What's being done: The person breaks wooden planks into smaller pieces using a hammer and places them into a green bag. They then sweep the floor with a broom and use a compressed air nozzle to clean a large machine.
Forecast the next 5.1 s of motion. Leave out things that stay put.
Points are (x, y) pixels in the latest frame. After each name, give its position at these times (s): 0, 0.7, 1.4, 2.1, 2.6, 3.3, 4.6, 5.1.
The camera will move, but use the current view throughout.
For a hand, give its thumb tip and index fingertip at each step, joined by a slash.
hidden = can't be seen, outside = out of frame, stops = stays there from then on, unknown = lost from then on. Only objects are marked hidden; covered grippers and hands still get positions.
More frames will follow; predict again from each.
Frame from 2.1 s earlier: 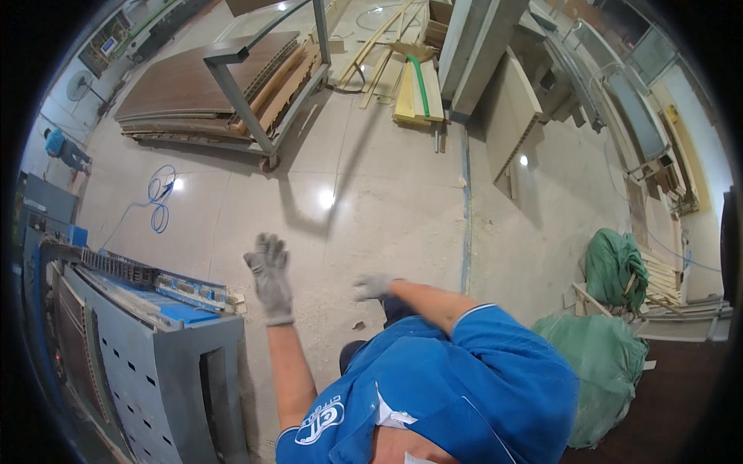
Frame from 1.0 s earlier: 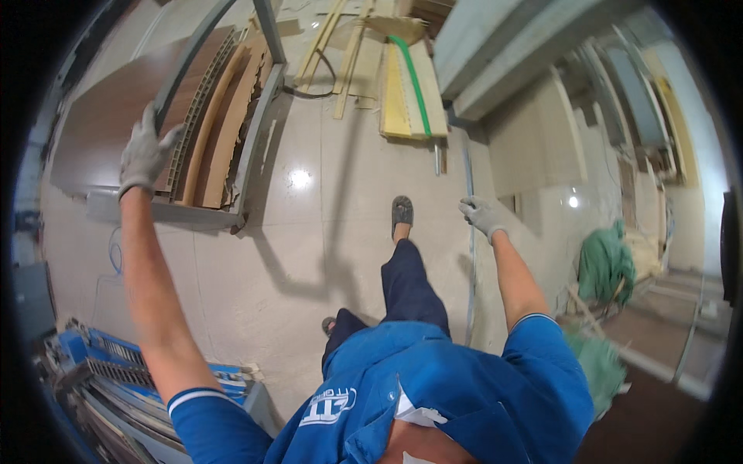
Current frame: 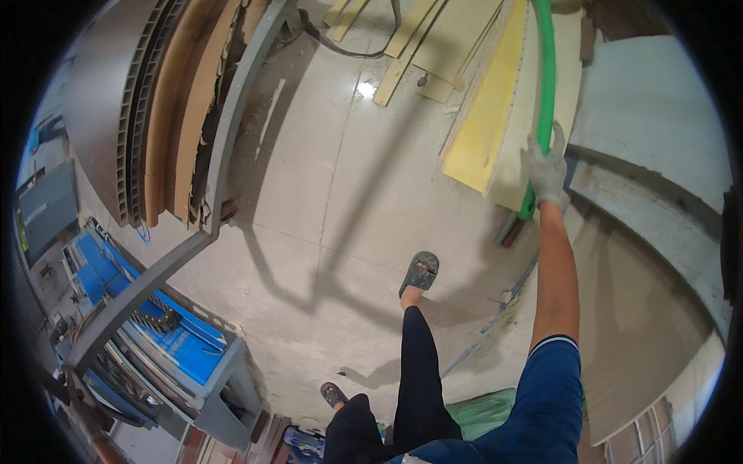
straw broom with green handle: (547, 70) (341, 178) (285, 152) (297, 375) (325, 382) (279, 414) (169, 272) (222, 386)
left hand: (74, 381)/(65, 371) (72, 361)/(67, 358) (74, 356)/(64, 351) (72, 341)/(64, 336) (70, 338)/(60, 331) (70, 350)/(63, 356) (372, 451)/(380, 448) (383, 425)/(390, 417)
right hand: (533, 139)/(552, 129) (424, 266)/(421, 231) (358, 218)/(350, 177) (436, 424)/(438, 376) (414, 409)/(418, 368) (354, 418)/(349, 385) (193, 293)/(190, 284) (213, 378)/(211, 358)

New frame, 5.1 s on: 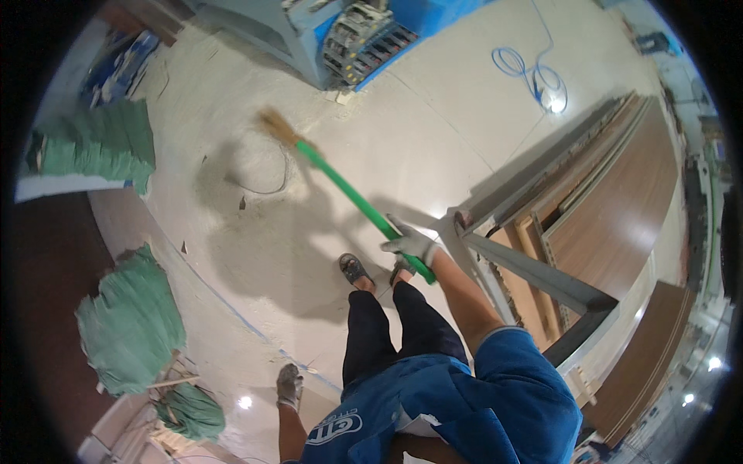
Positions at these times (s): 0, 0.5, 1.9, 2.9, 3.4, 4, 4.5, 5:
straw broom with green handle: (341, 186) (438, 133) (253, 211) (216, 148) (251, 347) (198, 226) (157, 271) (144, 215)
left hand: (295, 370)/(293, 365) (307, 382)/(307, 382) (378, 357)/(381, 354) (416, 354)/(419, 351) (373, 350)/(378, 345) (322, 379)/(331, 375) (269, 346)/(278, 342) (230, 372)/(237, 369)
right hand: (386, 248)/(390, 216) (436, 168)/(442, 168) (319, 221)/(308, 197) (234, 150)/(233, 145) (258, 325)/(258, 320) (202, 206)/(205, 204) (162, 253)/(164, 249) (150, 217)/(153, 213)

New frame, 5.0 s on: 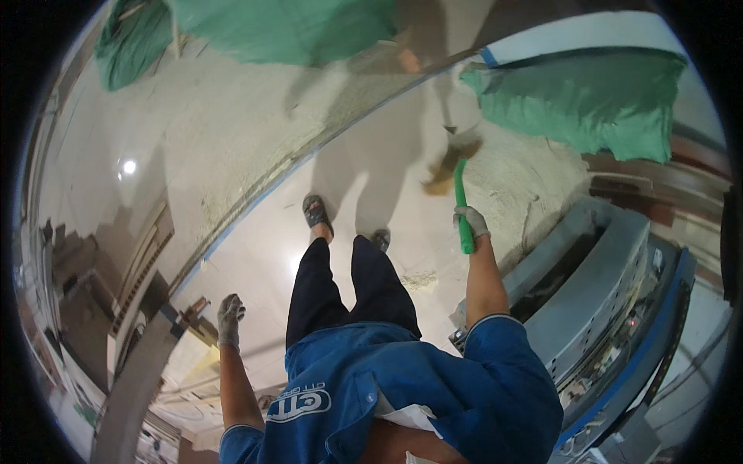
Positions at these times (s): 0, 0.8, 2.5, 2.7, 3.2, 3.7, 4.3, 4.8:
straw broom with green handle: (460, 189) (546, 184) (483, 274) (508, 285) (479, 303) (540, 277) (573, 228) (543, 225)
left hand: (237, 299)/(238, 295) (320, 240)/(312, 236) (529, 179)/(526, 181) (524, 166)/(520, 165) (495, 96)/(487, 93) (531, 144)/(527, 142) (551, 156)/(545, 154) (544, 173)/(537, 171)
right hand: (453, 208)/(454, 209) (533, 200)/(531, 201) (469, 264)/(462, 267) (485, 284)/(473, 289) (474, 285)/(474, 287) (524, 275)/(520, 282) (559, 230)/(553, 234) (546, 213)/(533, 219)

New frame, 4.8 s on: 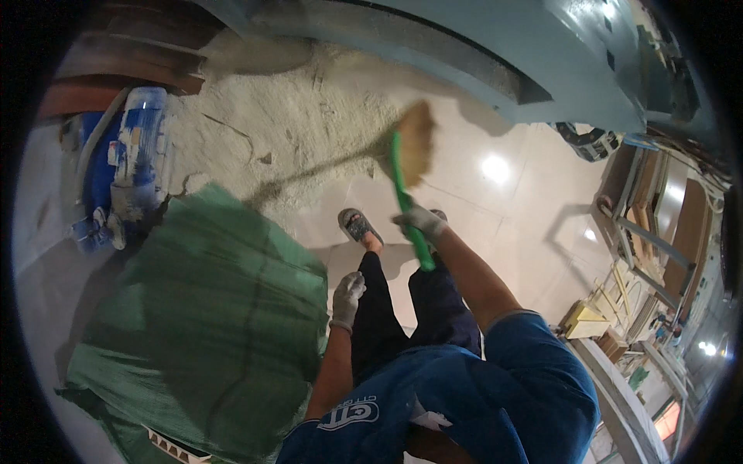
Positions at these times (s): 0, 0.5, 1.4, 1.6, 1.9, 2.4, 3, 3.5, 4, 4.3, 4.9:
straw broom with green handle: (399, 176) (403, 184) (484, 213) (530, 226) (559, 196) (594, 179) (608, 166) (638, 105) (633, 83) (638, 70) (618, 92)
left hand: (359, 278)/(360, 273) (353, 284)/(353, 278) (360, 269)/(361, 267) (406, 264)/(400, 256) (456, 234)/(446, 228) (534, 196)/(523, 193) (589, 240)/(579, 241) (612, 223)/(603, 224) (640, 182)/(633, 185) (649, 181)/(642, 186) (650, 169)/(646, 171)
right hand: (392, 216)/(400, 195) (432, 277)/(441, 241) (489, 266)/(485, 248) (524, 264)/(521, 253) (552, 229)/(549, 227) (589, 211)/(587, 206) (610, 189)/(609, 186) (644, 134)/(635, 122) (644, 104)/(638, 100) (654, 102)/(646, 93) (629, 102)/(623, 100)

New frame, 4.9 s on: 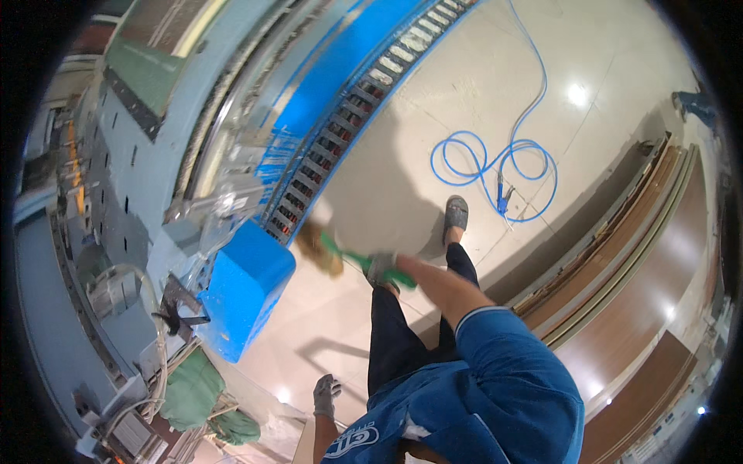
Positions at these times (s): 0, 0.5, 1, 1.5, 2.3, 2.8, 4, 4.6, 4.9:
straw broom with green handle: (348, 255) (516, 41) (451, 200) (583, 108) (485, 306) (483, 306) (631, 155) hidden hidden
blue air blow gun with hose: (503, 202) (503, 202) (503, 202) (503, 202) (503, 202) (479, 177) outside outside outside
left hand: (331, 377)/(331, 374) (362, 340)/(362, 338) (366, 311)/(365, 309) (368, 296)/(366, 292) (504, 173)/(505, 173) (487, 165)/(491, 164) (536, 13)/(529, 15) outside/(484, 11) outside/(420, 2)
right hand: (375, 273)/(373, 266) (521, 76)/(521, 72) (504, 231)/(492, 216) (583, 133)/(584, 118) (480, 330)/(477, 329) (478, 312)/(477, 320) (590, 126)/(599, 91) (466, 40)/(445, 2) (433, 36)/(413, 22)

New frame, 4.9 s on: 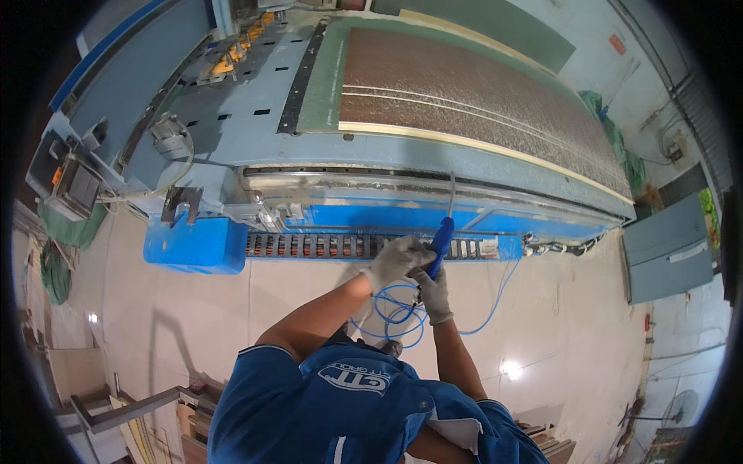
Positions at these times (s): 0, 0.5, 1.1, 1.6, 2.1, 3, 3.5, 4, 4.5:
blue air blow gun with hose: (442, 238) (413, 192) (482, 186) (527, 203) (524, 222) (570, 186) (530, 125) (467, 139) (570, 188)
left hand: (428, 255)/(423, 254) (395, 277)/(384, 264) (323, 327)/(312, 332) (337, 298)/(325, 303) (381, 312)/(368, 315) (415, 278)/(400, 282) (435, 290)/(424, 303) (403, 288)/(395, 301) (442, 226)/(434, 225)
right hand: (413, 269)/(416, 255) (393, 200)/(390, 215) (464, 184)/(459, 198) (515, 199)/(508, 211) (516, 222)/(508, 233) (557, 181)/(553, 190) (515, 122)/(514, 132) (465, 144)/(464, 158) (560, 184)/(555, 191)

